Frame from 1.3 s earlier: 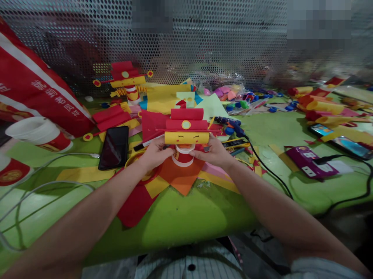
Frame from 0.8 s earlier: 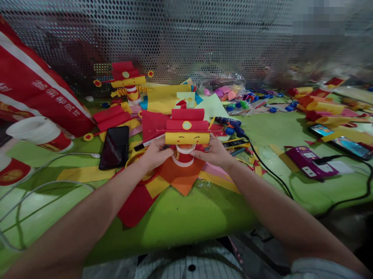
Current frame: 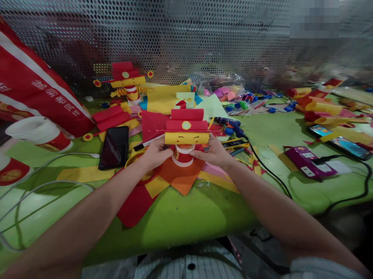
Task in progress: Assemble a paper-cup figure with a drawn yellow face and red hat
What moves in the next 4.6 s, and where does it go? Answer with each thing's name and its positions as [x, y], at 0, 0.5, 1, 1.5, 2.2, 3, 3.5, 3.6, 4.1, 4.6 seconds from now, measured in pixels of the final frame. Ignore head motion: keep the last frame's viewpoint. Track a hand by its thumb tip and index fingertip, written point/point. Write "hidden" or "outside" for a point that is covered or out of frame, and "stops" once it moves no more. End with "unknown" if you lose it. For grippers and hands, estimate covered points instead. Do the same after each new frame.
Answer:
right hand: [189, 154]/[185, 144] [189, 155]/[184, 144] [192, 151]/[188, 136] [196, 148]/[191, 135] [200, 142]/[194, 134] [201, 145]/[197, 146] [197, 149]/[190, 144] [197, 148]/[190, 142] [197, 146]/[191, 136] [200, 147]/[192, 135]

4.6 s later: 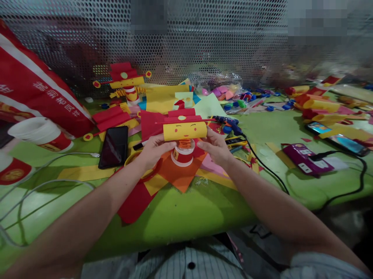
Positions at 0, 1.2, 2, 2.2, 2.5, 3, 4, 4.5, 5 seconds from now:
paper-cup figure with yellow face and red hat: [184, 135] [178, 133] [180, 135] [180, 135] [180, 134] [173, 130] [168, 127] stops
blue hot glue gun: [229, 122] [229, 122] [232, 120] [236, 111] [245, 105] [267, 101] [200, 125] stops
left hand: [179, 146]/[181, 136] [182, 153]/[180, 137] [182, 154]/[182, 142] [182, 154]/[182, 142] [185, 155]/[184, 140] [179, 148]/[176, 134] [177, 146]/[173, 132] stops
right hand: [197, 145]/[190, 133] [230, 118]/[228, 119] [236, 129]/[234, 129] [237, 127]/[236, 124] [243, 115]/[244, 122] [253, 105]/[255, 111] [210, 148]/[210, 141] stops

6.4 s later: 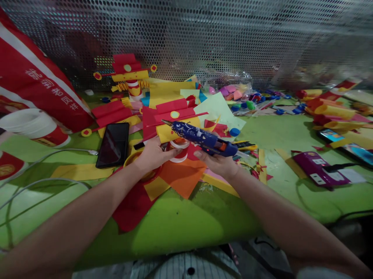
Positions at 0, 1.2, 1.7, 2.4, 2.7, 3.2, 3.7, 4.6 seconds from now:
blue hot glue gun: [202, 138] [198, 141] [198, 142] [205, 142] [226, 132] [235, 128] [240, 124] [222, 142]
left hand: [184, 151]/[183, 140] [184, 152]/[180, 143] [180, 145]/[177, 148] [177, 142]/[179, 141] [179, 143]/[180, 137] [179, 143]/[179, 137] [179, 138]/[179, 134] [180, 139]/[178, 129]
right hand: [193, 154]/[192, 143] [191, 157]/[190, 145] [192, 158]/[188, 146] [198, 159]/[196, 145] [211, 148]/[204, 139] [216, 145]/[207, 139] [224, 141]/[216, 135] [217, 155]/[220, 151]

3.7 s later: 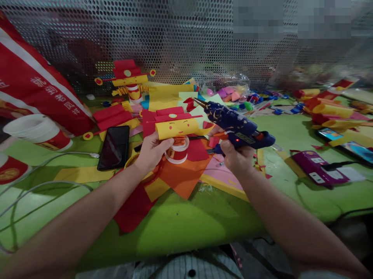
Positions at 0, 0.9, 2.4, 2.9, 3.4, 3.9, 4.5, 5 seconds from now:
blue hot glue gun: [236, 126] [220, 143] [221, 142] [235, 135] stops
right hand: [221, 142]/[214, 136] [215, 156]/[218, 152] [216, 154]/[221, 148] [229, 149]/[233, 144] stops

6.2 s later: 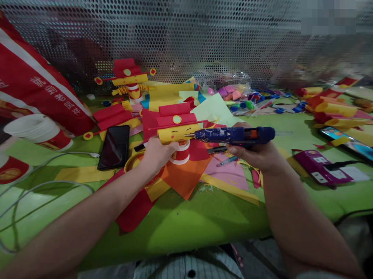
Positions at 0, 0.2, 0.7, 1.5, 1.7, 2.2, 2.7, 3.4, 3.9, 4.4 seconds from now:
blue hot glue gun: [234, 136] [234, 136] [233, 136] [235, 133] [237, 133] [239, 132] [249, 125] [239, 114] [231, 120] hidden
left hand: [181, 145]/[182, 138] [180, 145]/[182, 138] [178, 145]/[180, 140] [180, 143]/[180, 136] [178, 139]/[179, 134] [174, 135]/[175, 130] [172, 139]/[173, 130] [164, 129]/[162, 134] [170, 138]/[171, 136] unknown
right hand: [226, 150]/[233, 144] [226, 150]/[233, 143] [226, 150]/[230, 145] [227, 148]/[231, 143] [229, 146]/[230, 143] [230, 146]/[228, 142] [241, 138]/[237, 136] [245, 117]/[225, 124] [236, 126]/[220, 131] unknown

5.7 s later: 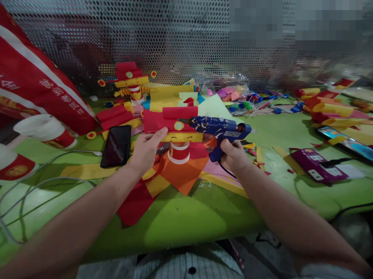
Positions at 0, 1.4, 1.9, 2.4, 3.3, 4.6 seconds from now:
paper-cup figure with yellow face and red hat: [180, 136] [180, 139] [179, 135] [180, 133] [183, 132] [189, 137]
blue hot glue gun: [221, 129] [214, 133] [260, 107] [248, 129] stops
left hand: [169, 128]/[163, 143] [173, 140]/[163, 156] [169, 137]/[163, 151] [163, 134]/[162, 133] [183, 160]/[181, 138] [196, 159]/[190, 140]
right hand: [220, 141]/[210, 134] [214, 142]/[209, 137] [260, 98]/[262, 111] unknown

